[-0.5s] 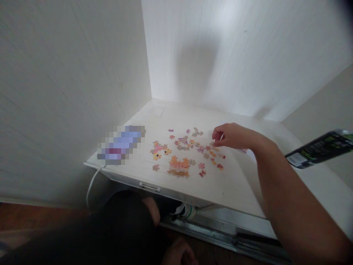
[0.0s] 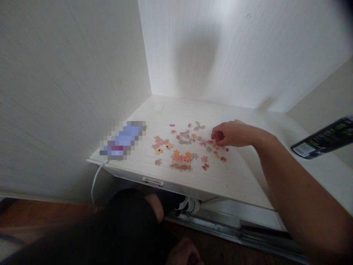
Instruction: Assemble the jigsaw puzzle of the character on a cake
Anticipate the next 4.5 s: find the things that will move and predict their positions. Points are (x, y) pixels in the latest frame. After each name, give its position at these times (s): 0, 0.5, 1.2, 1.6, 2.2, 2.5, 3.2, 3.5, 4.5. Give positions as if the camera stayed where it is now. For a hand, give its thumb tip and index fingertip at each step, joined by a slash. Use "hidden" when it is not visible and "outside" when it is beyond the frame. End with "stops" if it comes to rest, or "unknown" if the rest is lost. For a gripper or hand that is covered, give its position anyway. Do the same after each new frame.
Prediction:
pink and yellow puzzle piece: (213, 141) (197, 130) (177, 143) (162, 142) stops
right hand: (219, 142)/(216, 142) (204, 135)/(199, 134) (176, 145)/(179, 144) (182, 137)/(182, 137) (187, 135)/(186, 134) (188, 135)/(186, 135) (188, 135)/(186, 136) (187, 136)/(186, 137) (174, 160)/(167, 149)

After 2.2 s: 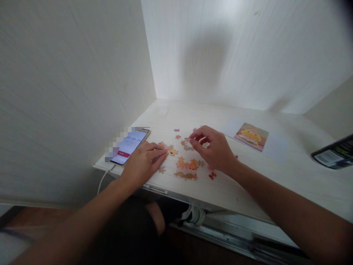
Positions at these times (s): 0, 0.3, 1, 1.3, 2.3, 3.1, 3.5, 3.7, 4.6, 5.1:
left hand: (166, 155)/(169, 153) (165, 156)/(168, 153) (168, 159)/(171, 153) (168, 159)/(171, 153) (166, 169)/(170, 154) (170, 172)/(171, 152) (167, 170)/(169, 153) (166, 168)/(169, 154) (166, 166)/(169, 155) (166, 163)/(168, 156)
right hand: (193, 141)/(191, 141) (193, 142)/(192, 142) (193, 142)/(192, 143) (192, 143)/(191, 144) (179, 168)/(172, 155) (178, 169)/(172, 155) (176, 171)/(173, 156) (175, 171)/(171, 156) (175, 168)/(170, 155) (174, 169)/(169, 156)

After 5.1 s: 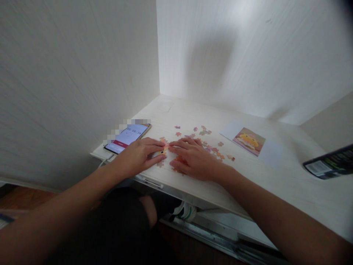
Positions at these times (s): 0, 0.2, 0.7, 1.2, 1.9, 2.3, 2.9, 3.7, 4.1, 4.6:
left hand: (165, 158)/(167, 151) (164, 157)/(168, 150) (162, 156)/(167, 151) (162, 156)/(167, 150) (164, 155)/(168, 151) (166, 160)/(169, 152) (162, 157)/(167, 147) (155, 164)/(158, 164) (153, 170)/(159, 163) (158, 226)/(161, 230)
right hand: (172, 164)/(168, 151) (172, 163)/(168, 151) (172, 163)/(167, 150) (174, 161)/(169, 148) (175, 159)/(169, 149) (178, 158)/(169, 148) (185, 148)/(177, 140) (215, 120)/(217, 116) (217, 121)/(216, 116) (221, 119)/(222, 116)

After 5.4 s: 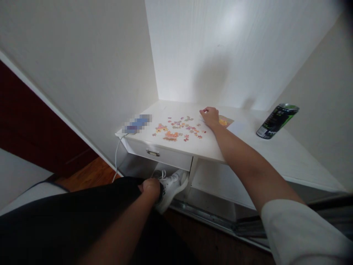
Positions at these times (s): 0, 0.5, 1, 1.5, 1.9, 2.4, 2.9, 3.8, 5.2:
left hand: (155, 201)/(155, 192) (152, 205)/(152, 201) unknown
right hand: (201, 111)/(202, 113) (200, 111)/(200, 113) (197, 113)/(198, 114) (190, 114)/(192, 116) (186, 117)/(190, 119) (186, 130)/(189, 130) (186, 135)/(185, 135) (184, 134)/(181, 134) (187, 120)/(186, 121)

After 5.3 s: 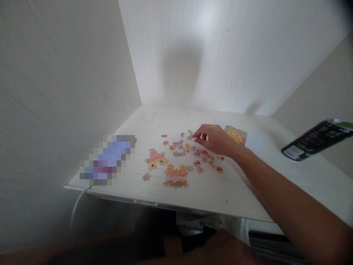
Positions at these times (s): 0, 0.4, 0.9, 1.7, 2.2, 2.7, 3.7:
right hand: (196, 139)/(193, 139) (194, 135)/(194, 133) (197, 131)/(198, 131) (199, 129)/(201, 131) (189, 143)/(185, 139) (184, 146)/(178, 145) (187, 148)/(183, 147)

